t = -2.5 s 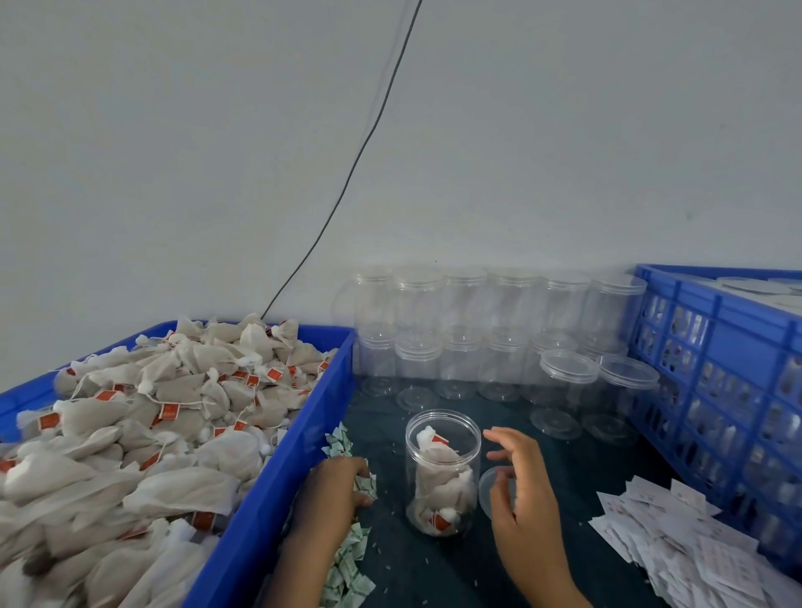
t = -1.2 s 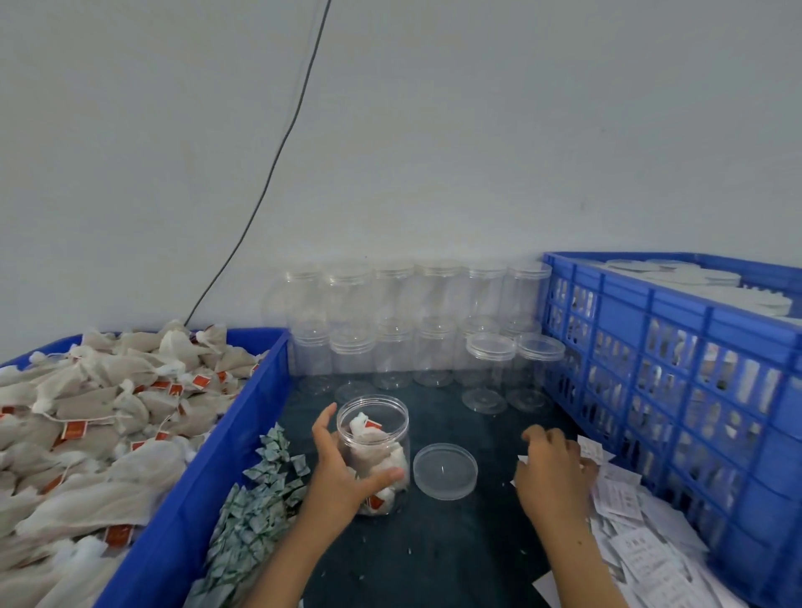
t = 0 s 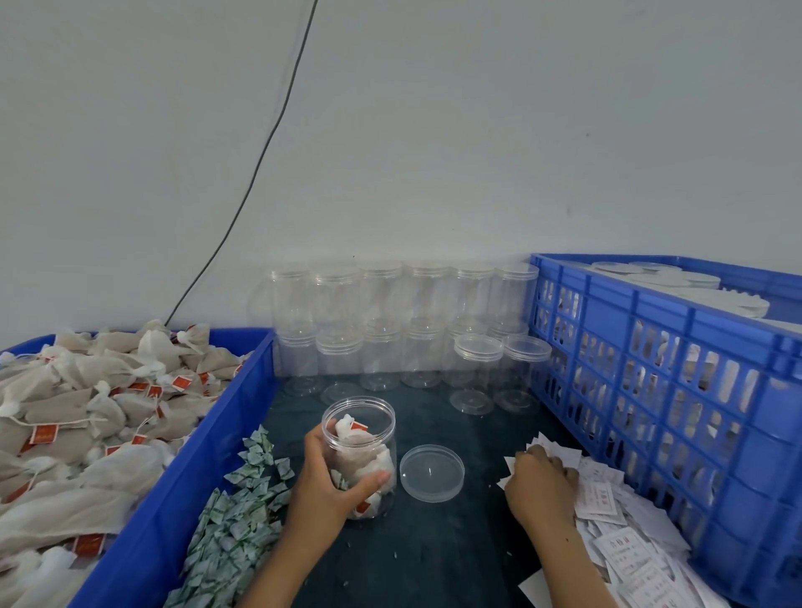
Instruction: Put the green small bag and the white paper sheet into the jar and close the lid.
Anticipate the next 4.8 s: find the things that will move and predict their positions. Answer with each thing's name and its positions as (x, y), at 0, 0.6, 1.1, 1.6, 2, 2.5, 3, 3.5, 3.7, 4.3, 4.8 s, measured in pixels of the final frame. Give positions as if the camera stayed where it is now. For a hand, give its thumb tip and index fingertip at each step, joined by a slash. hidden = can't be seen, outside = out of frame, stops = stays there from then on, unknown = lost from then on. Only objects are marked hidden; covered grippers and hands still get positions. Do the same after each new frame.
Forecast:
clear plastic jar: (361, 459) (360, 459) (360, 460) (366, 454) (382, 453) (383, 458) (355, 444) (372, 446) (388, 455) (384, 443) (380, 464)
clear round lid: (431, 473) (431, 473) (431, 473) (431, 473) (431, 473) (431, 473) (420, 468) (435, 444) (426, 434) (435, 424) (413, 430)
small green sachet: (338, 479) (338, 480) (338, 481) (345, 482) (356, 485) (359, 484) (334, 469) hidden hidden hidden hidden
white printed paper slip: hidden hidden (511, 463) (494, 428) (417, 409) (387, 468) (357, 459) (372, 458) (389, 471) (403, 450) (393, 439)
left hand: (386, 480)/(341, 425) (387, 479)/(343, 426) (387, 479)/(341, 425) (391, 505)/(346, 423) (404, 508)/(363, 416) (406, 511)/(370, 418) (385, 494)/(329, 417) (390, 501)/(345, 433) (399, 513)/(371, 434) (385, 486)/(344, 412) (361, 434)/(399, 468)
right hand: (519, 476)/(513, 452) (523, 468)/(517, 440) (523, 474)/(516, 448) (504, 428)/(493, 413) (428, 405)/(425, 401) (402, 418)/(383, 426) (395, 490)/(440, 413) (406, 485)/(449, 375) (399, 436)/(431, 374) (415, 409)/(422, 371) (400, 419)/(386, 384)

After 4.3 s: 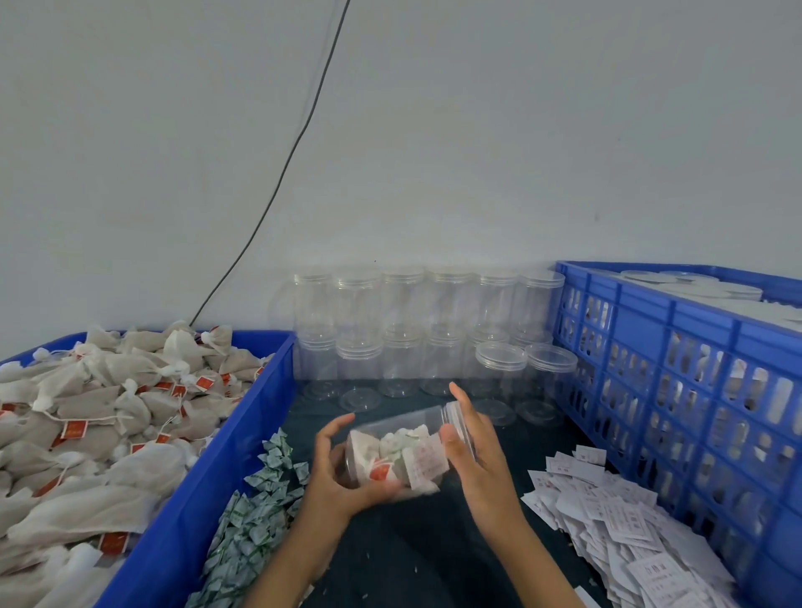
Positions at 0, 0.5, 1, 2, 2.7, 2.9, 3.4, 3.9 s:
clear plastic jar: (407, 453) (403, 475) (391, 451) (395, 454) (401, 445) (410, 420) (524, 279) (630, 229)
clear round lid: (461, 435) (439, 440) (439, 423) (444, 425) (447, 409) (438, 378) (544, 240) (639, 198)
white printed paper slip: (426, 460) (416, 448) (405, 437) (411, 442) (415, 428) hidden hidden hidden
left hand: (406, 497)/(365, 419) (383, 442)/(422, 479) (383, 445)/(387, 441) (390, 457)/(381, 434) (400, 442)/(376, 421) (397, 417)/(399, 412) (475, 298)/(473, 280) (571, 275)/(585, 242)
right hand: (440, 418)/(446, 379) (424, 428)/(410, 391) (426, 422)/(426, 396) (432, 408)/(452, 396) (425, 416)/(469, 387) (391, 447)/(441, 398) (479, 294)/(520, 286) (585, 239)/(640, 235)

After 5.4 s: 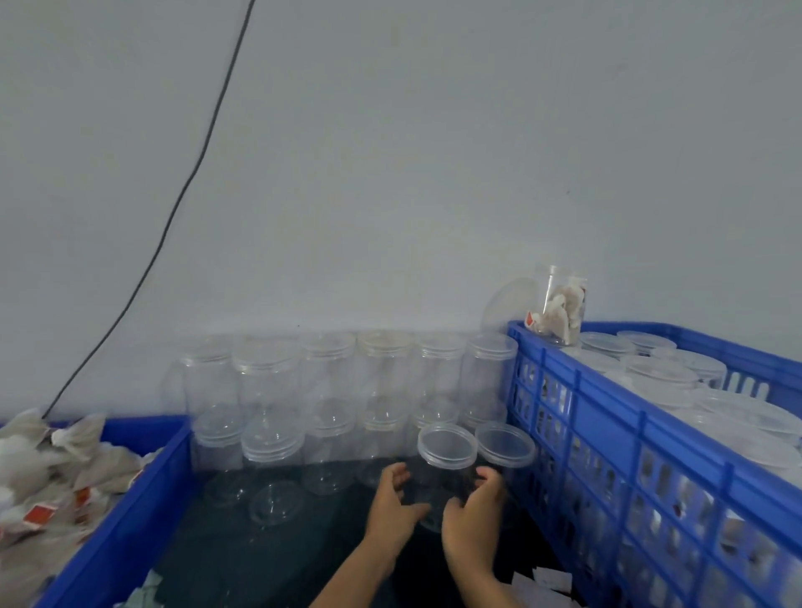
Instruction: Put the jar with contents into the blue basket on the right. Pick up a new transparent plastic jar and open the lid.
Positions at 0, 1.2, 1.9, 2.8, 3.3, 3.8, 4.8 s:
clear plastic jar: (444, 476) outside outside outside outside outside outside
clear round lid: (447, 445) (333, 600) outside outside outside outside outside
left hand: (432, 514)/(412, 471) outside/(270, 605) outside outside outside outside outside
right hand: (457, 509)/(472, 474) (361, 604)/(353, 566) outside/(331, 581) outside/(362, 572) outside/(370, 550) outside/(374, 531) outside/(354, 569)

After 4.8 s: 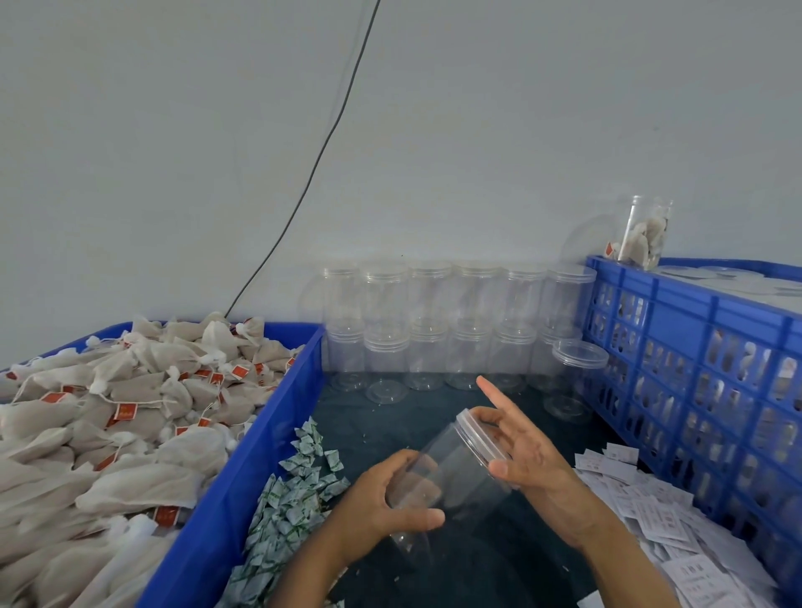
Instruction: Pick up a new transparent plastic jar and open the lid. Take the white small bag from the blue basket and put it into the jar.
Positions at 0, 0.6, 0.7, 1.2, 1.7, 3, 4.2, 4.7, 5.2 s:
clear plastic jar: (447, 483) (442, 461) (438, 468) (451, 485) (434, 457) (423, 442) stops
clear round lid: (486, 448) (474, 434) (475, 439) (498, 410) (492, 459) (482, 501) stops
bunch of white tea bags: hidden hidden hidden hidden hidden hidden (180, 389) (217, 358) (217, 335)
left hand: (448, 520)/(438, 470) (452, 517)/(423, 446) (453, 526)/(424, 441) (435, 486)/(447, 490) (451, 509)/(421, 447) (372, 362)/(372, 360) (172, 417)/(158, 376) (170, 432)/(140, 373) (144, 361)/(120, 350)
right hand: (482, 476)/(475, 386) (482, 422)/(478, 391) (469, 431)/(470, 399) (499, 425)/(483, 380) (528, 429)/(489, 432) (436, 361)/(410, 352) (152, 403)/(173, 379) (202, 353)/(214, 350) (200, 336)/(216, 328)

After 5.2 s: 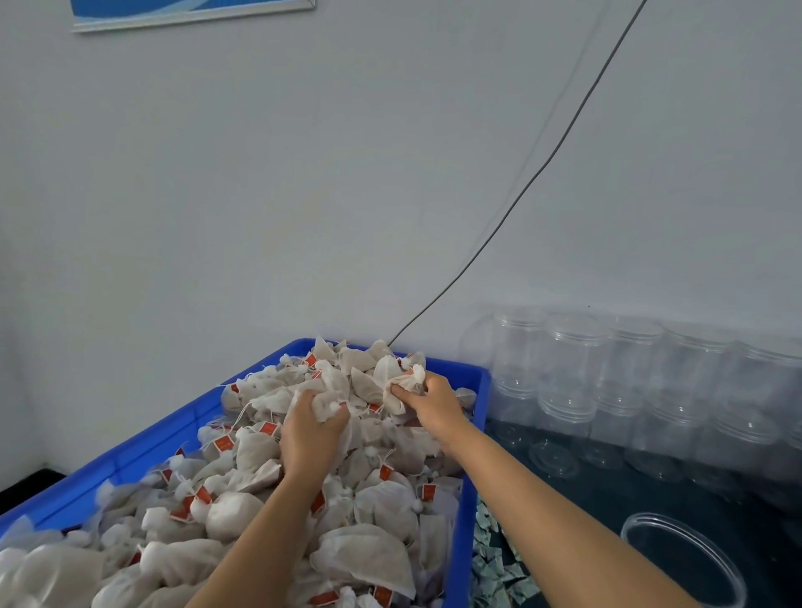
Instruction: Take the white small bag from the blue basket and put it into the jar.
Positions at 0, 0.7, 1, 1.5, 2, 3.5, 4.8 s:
bunch of white tea bags: (328, 404) (348, 398) (349, 409) (418, 387) (561, 441) (381, 441) (518, 463)
bunch of white tea bags: (403, 381) (420, 373) (421, 379) (516, 346) (678, 387) (522, 441) (580, 418)
left hand: (343, 400)/(322, 384) (358, 380)/(352, 387) (355, 378)/(351, 387) (422, 336)/(422, 348) (544, 374)/(553, 395) (394, 423)/(368, 425) (486, 412)/(519, 427)
right hand: (391, 382)/(400, 372) (406, 362)/(413, 354) (406, 372)/(408, 365) (501, 332)/(498, 330) (657, 368)/(651, 367) (501, 421)/(506, 415) (571, 406)/(556, 397)

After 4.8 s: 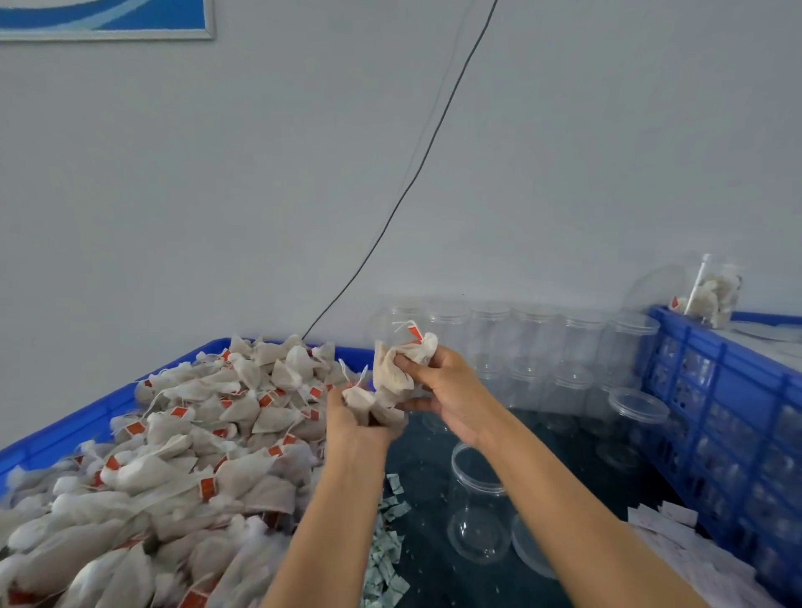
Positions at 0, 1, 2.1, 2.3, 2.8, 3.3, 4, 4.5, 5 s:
bunch of white tea bags: (368, 406) (481, 432) (470, 418) (470, 405) (481, 425) (488, 517) stops
bunch of white tea bags: (402, 366) (528, 419) (527, 412) (533, 412) (540, 411) (534, 414) (524, 417) (527, 417) (488, 469)
left hand: (350, 374)/(370, 381) (493, 412)/(494, 407) (471, 388)/(459, 385) (480, 389)/(474, 390) (491, 434)/(487, 398) (508, 442)/(498, 423) (486, 428)/(483, 405) (480, 445)/(494, 431) (399, 403)/(414, 403)
right hand: (394, 358)/(389, 354) (521, 410)/(508, 406) (522, 400)/(512, 394) (528, 400)/(519, 396) (540, 399)/(525, 392) (535, 404)/(520, 398) (522, 409)/(514, 405) (516, 410)/(511, 398) (482, 439)/(477, 433)

